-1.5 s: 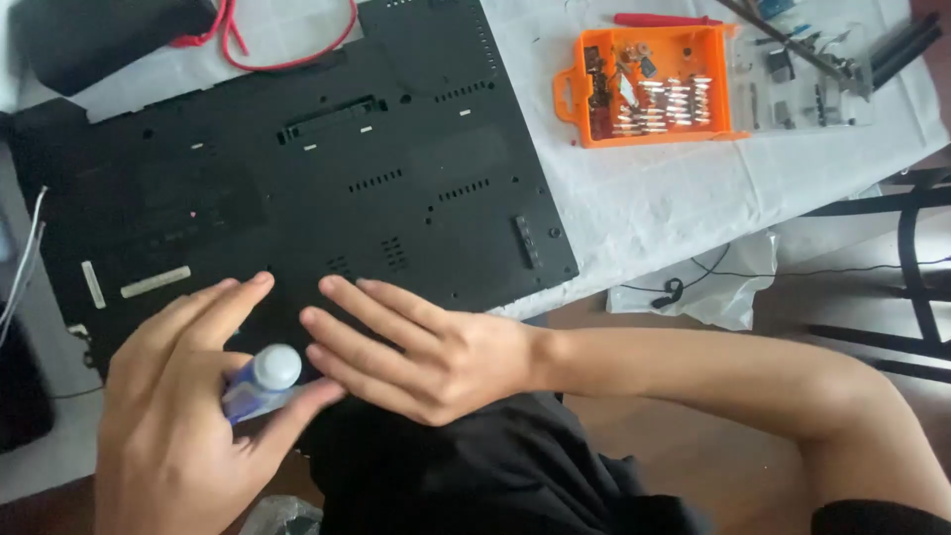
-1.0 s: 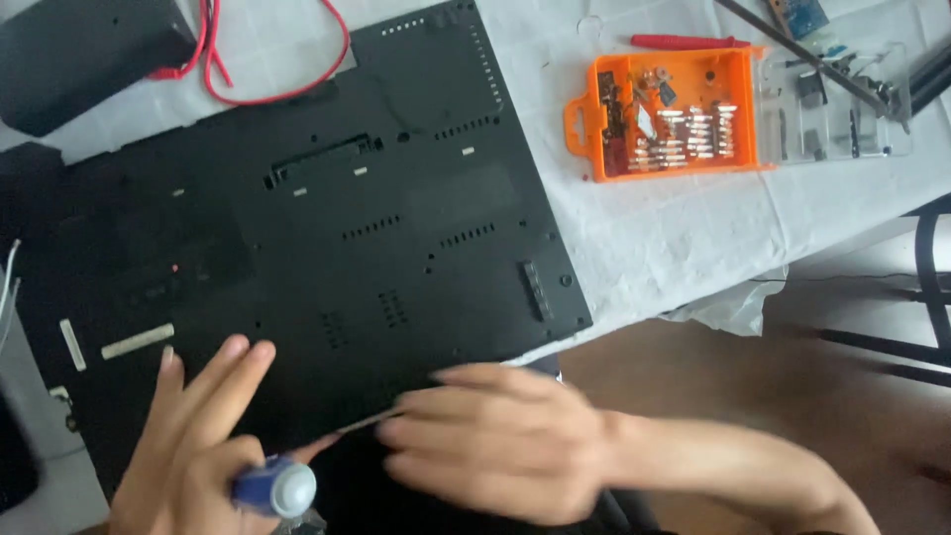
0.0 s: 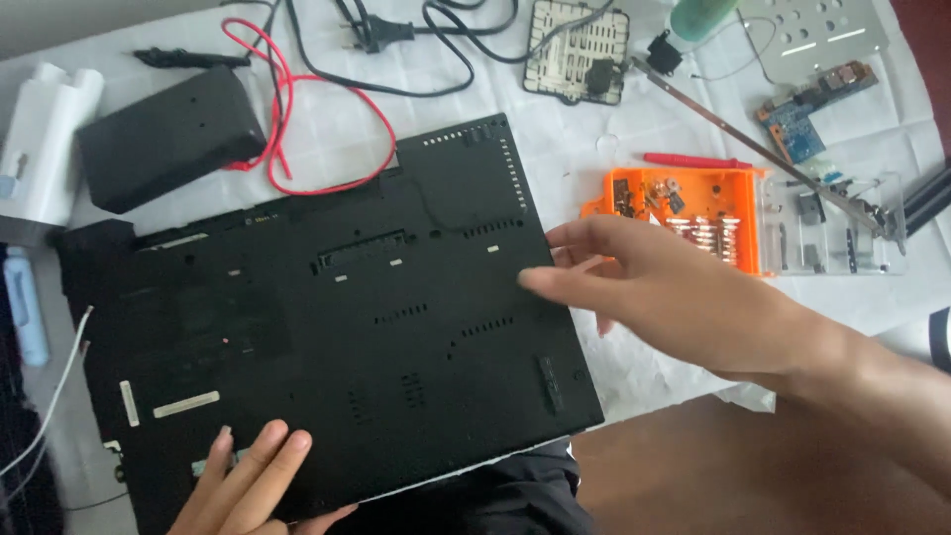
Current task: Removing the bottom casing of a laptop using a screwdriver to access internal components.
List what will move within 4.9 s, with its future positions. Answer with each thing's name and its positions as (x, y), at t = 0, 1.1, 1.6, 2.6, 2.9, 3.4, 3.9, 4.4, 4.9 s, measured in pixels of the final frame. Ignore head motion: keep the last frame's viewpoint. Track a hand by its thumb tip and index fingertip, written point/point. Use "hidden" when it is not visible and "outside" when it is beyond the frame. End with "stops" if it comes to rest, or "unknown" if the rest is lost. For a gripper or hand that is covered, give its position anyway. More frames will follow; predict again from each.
blue and grey screwdriver: hidden hidden hidden outside (351, 533) outside outside outside outside
black laptop bottom casing: (342, 339) (337, 352) (339, 349) (322, 359) (320, 357) (314, 354) (285, 371) (322, 360) (346, 340)
left hand: (350, 526)/outside (366, 516)/(313, 526) (385, 512)/(316, 516) (375, 519)/(314, 514) (380, 521)/(318, 510) (376, 522)/(311, 513) outside (363, 533)/outside (375, 517)/(305, 530)
right hand: (534, 266)/(546, 255) (383, 64)/(463, 131) (365, 93)/(471, 139) (273, 213)/(338, 230) (280, 190)/(348, 226) (279, 196)/(357, 221) (279, 193)/(364, 209) (400, 129)/(410, 113) (597, 200)/(560, 175)

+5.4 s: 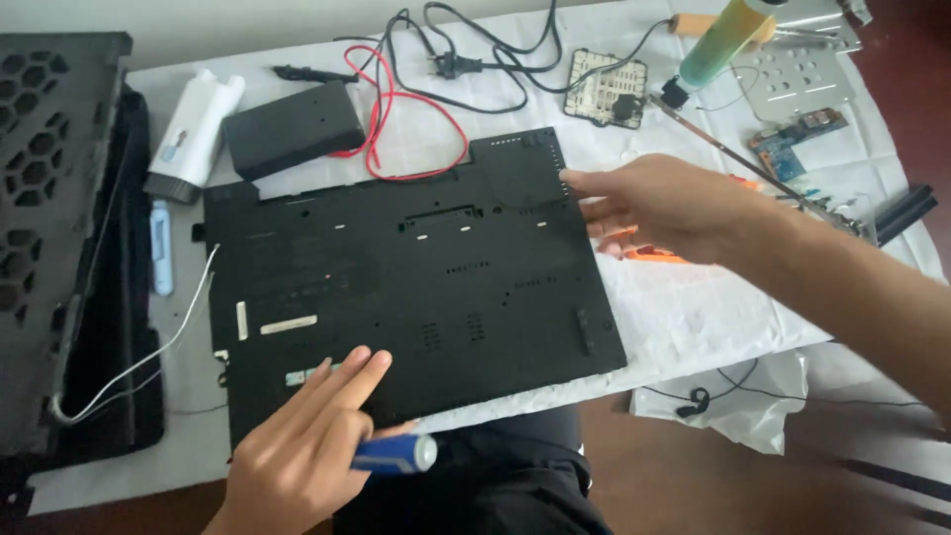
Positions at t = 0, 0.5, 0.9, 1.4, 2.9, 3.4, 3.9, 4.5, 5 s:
blue and grey screwdriver: (391, 455) (376, 422) (383, 423) (388, 479) (408, 193) (440, 151) (418, 104) (419, 96) (416, 85)
black laptop bottom casing: (413, 300) (411, 294) (413, 290) (408, 290) (425, 265) (410, 238) (418, 235) (419, 248) (412, 246)
left hand: (427, 429)/(359, 449) (399, 408)/(352, 421) (404, 410)/(378, 365) (416, 427)/(349, 450) (440, 230)/(422, 176) (482, 191)/(448, 163) (472, 139)/(441, 143) (471, 116)/(473, 121) (463, 102)/(455, 134)
right hand: (556, 177)/(553, 216) (560, 189)/(556, 213) (531, 234)/(583, 187) (643, 229)/(607, 236) (610, 95)/(583, 104) (585, 116)/(561, 103) (582, 103)/(556, 118) (536, 88)/(569, 155) (534, 102)/(545, 152)

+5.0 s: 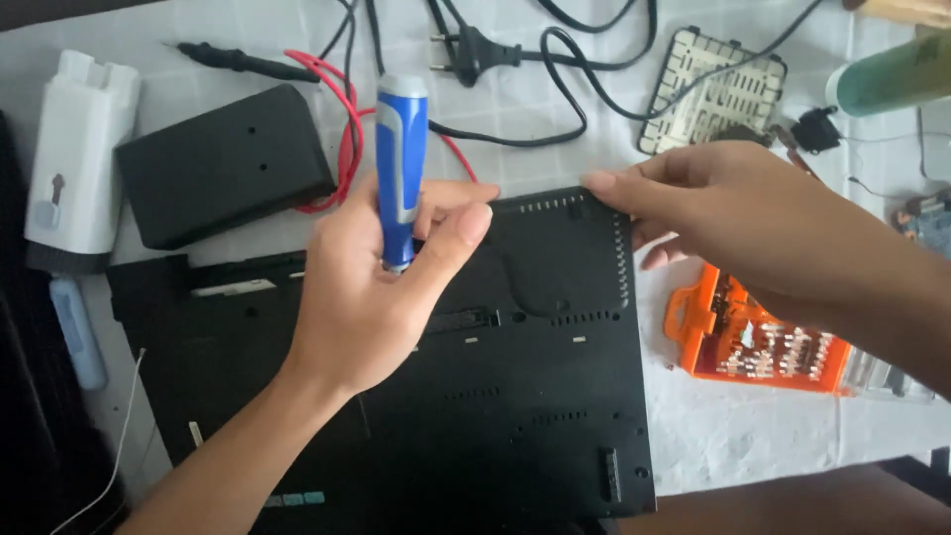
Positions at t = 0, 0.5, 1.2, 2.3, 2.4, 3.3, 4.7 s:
blue and grey screwdriver: (400, 171) (409, 178) (355, 239) (299, 274) (291, 282) (253, 192) (206, 296)
black laptop bottom casing: (394, 404) (390, 410) (397, 403) (396, 389) (396, 391) (368, 436) (378, 442)
left hand: (476, 216)/(462, 244) (476, 227)/(433, 260) (394, 281)/(365, 297) (389, 346)/(369, 302) (370, 344)/(370, 304) (204, 220)/(196, 166) (182, 397)/(129, 356)
right hand: (591, 175)/(594, 234) (604, 179)/(607, 227) (610, 209)/(606, 198) (574, 296)/(609, 165) (584, 285)/(618, 167) (525, 432)/(523, 386) (615, 343)/(629, 256)

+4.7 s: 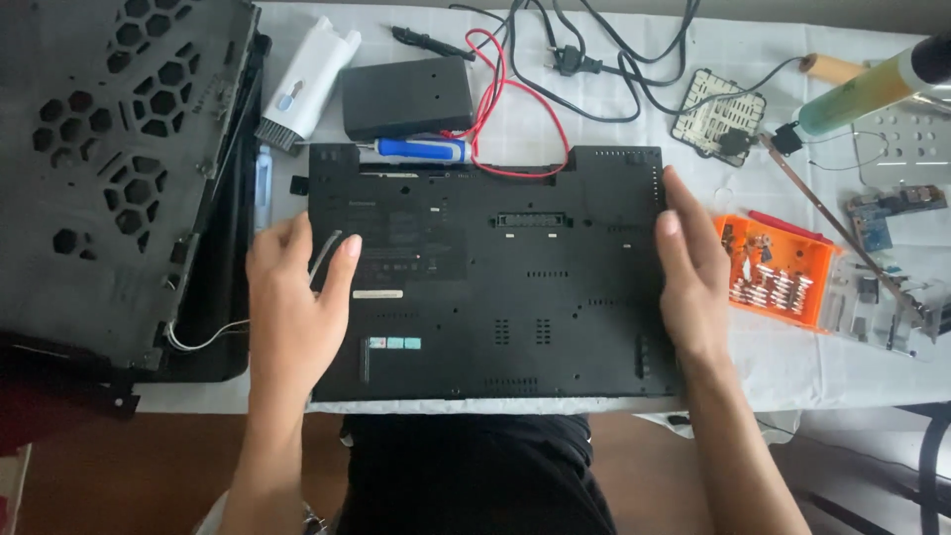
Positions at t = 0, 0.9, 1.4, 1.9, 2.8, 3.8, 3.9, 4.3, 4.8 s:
black laptop bottom casing: (493, 279) (518, 277) (540, 275) (545, 259) (500, 135) (491, 149) (497, 150) (512, 129) (525, 123)
left hand: (358, 233)/(312, 214) (393, 271)/(318, 190) (342, 240)/(320, 195) (341, 215)/(342, 155) (202, 122)/outside (285, 167)/(290, 129) (273, 173)/(292, 139) (273, 160)/(299, 113) (259, 157)/(283, 112)
right hand: (668, 212)/(674, 172) (732, 201)/(726, 153) (738, 206)/(720, 168) (788, 181)/(752, 134) (832, 57)/(738, 31) (707, 98)/(742, 56) (714, 97)/(740, 58) (726, 70)/(726, 55) (753, 67)/(744, 136)

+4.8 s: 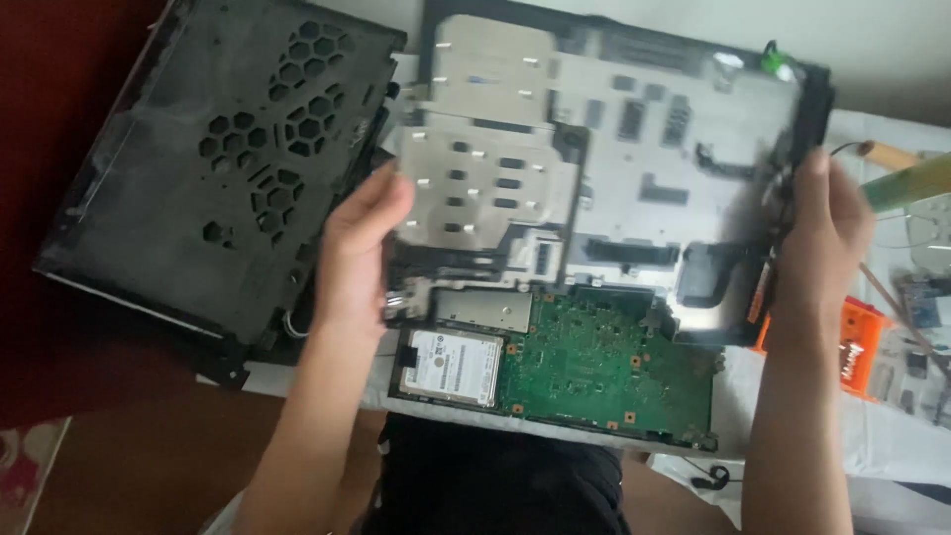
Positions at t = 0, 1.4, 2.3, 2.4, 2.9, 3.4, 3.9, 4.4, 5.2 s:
blue and grey screwdriver: (507, 186) (507, 186) (572, 181) (630, 172) (750, 113) (727, 120) (729, 129) (728, 128) (725, 148)
black laptop bottom casing: (597, 175) (239, 181) stops
left hand: (411, 186)/(425, 152) (477, 250)/(479, 201) (525, 188)/(545, 177) (600, 203)/(616, 167) (742, 174)/(758, 120) (723, 169)/(732, 115) (717, 172)/(729, 122) (721, 170)/(731, 122) (736, 186)/(726, 144)
right hand: (820, 154)/(808, 211) (697, 210)/(675, 218) (740, 200)/(706, 197) (764, 185)/(726, 183) (708, 181)/(705, 174) (697, 180)/(686, 168) (693, 184)/(687, 184) (693, 185)/(685, 175) (685, 195)/(685, 193)

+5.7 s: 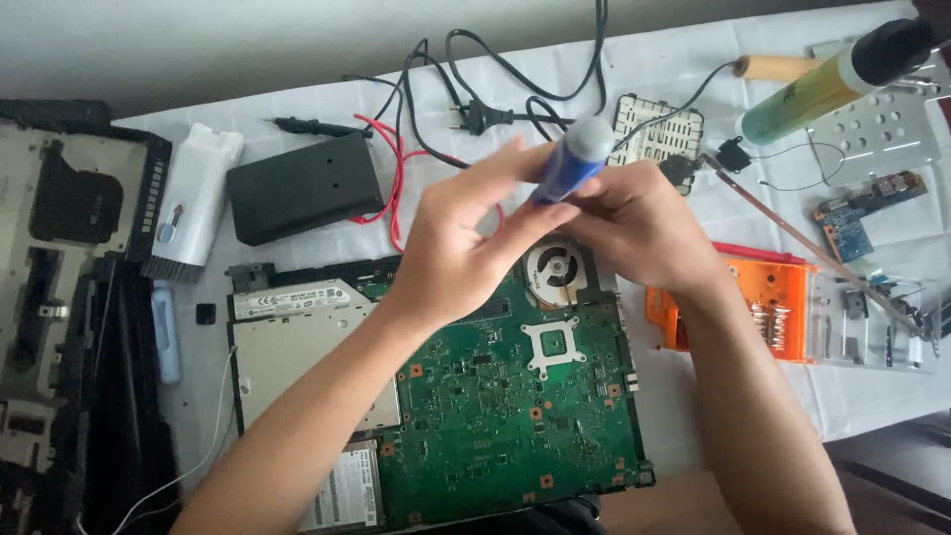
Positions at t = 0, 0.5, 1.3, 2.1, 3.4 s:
blue and grey screwdriver: (569, 163) (496, 185) (511, 154) (524, 164) (391, 103)
left hand: (570, 211)/(584, 163) (576, 222)/(564, 166) (549, 206)/(547, 133) (567, 226)/(539, 173) (472, 138)/(442, 141)
right hand: (545, 212)/(539, 222) (525, 224)/(509, 225) (530, 219)/(527, 225) (536, 220)/(532, 233) (532, 228)/(530, 212)

